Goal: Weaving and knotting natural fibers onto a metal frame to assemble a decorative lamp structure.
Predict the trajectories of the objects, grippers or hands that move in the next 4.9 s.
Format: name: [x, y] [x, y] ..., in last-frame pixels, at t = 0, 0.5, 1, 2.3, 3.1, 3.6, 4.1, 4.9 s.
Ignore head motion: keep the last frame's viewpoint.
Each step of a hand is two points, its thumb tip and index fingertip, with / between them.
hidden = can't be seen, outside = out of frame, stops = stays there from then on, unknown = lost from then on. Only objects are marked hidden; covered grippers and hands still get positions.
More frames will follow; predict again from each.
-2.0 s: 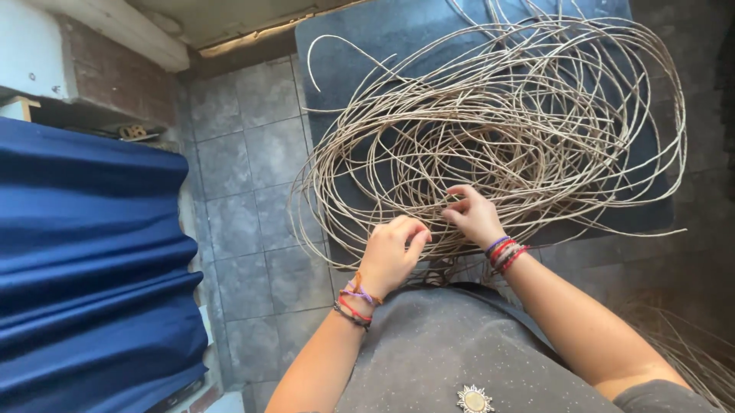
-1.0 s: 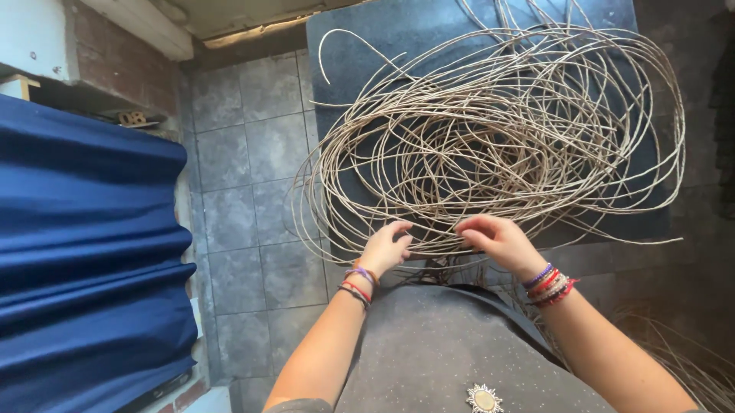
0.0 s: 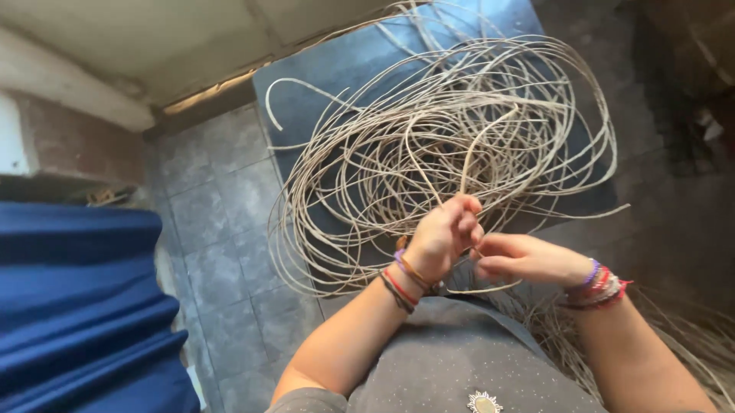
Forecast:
long tan fiber strand: [465, 189] [509, 231] [513, 217] [552, 365] outside outside outside outside
left hand: [462, 200]/[484, 207] [500, 225]/[528, 213] [514, 324]/[514, 316] [487, 407]/[484, 403] outside outside outside outside
right hand: [477, 263]/[479, 264] [502, 267]/[498, 287] [504, 230]/[515, 210] [555, 379]/[519, 358] outside outside outside outside

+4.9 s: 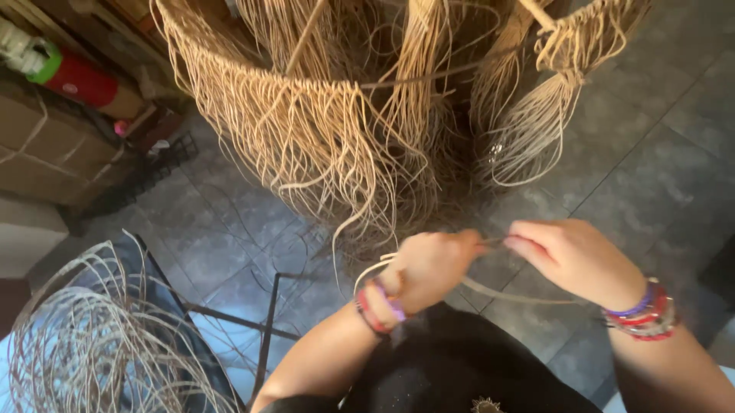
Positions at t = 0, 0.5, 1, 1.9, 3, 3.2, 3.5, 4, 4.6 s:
long tan fiber strand: [491, 242] [454, 206] [424, 198] [439, 141] [437, 98] [448, 94] [449, 117] [455, 126] [443, 127]
left hand: [466, 261]/[451, 260] [361, 223]/[395, 228] [315, 212]/[370, 216] [373, 138]/[376, 142] [437, 126]/[413, 81] [438, 110]/[429, 114] [464, 139]/[453, 148] [447, 62]/[434, 54] [402, 140]/[393, 157]
right hand: [514, 245]/[528, 256] [476, 212]/[487, 219] [446, 207]/[459, 215] [515, 147]/[514, 153] [436, 74]/[439, 75] [448, 89]/[442, 58] [462, 133]/[449, 122] [462, 102]/[455, 93] [462, 106]/[459, 112]

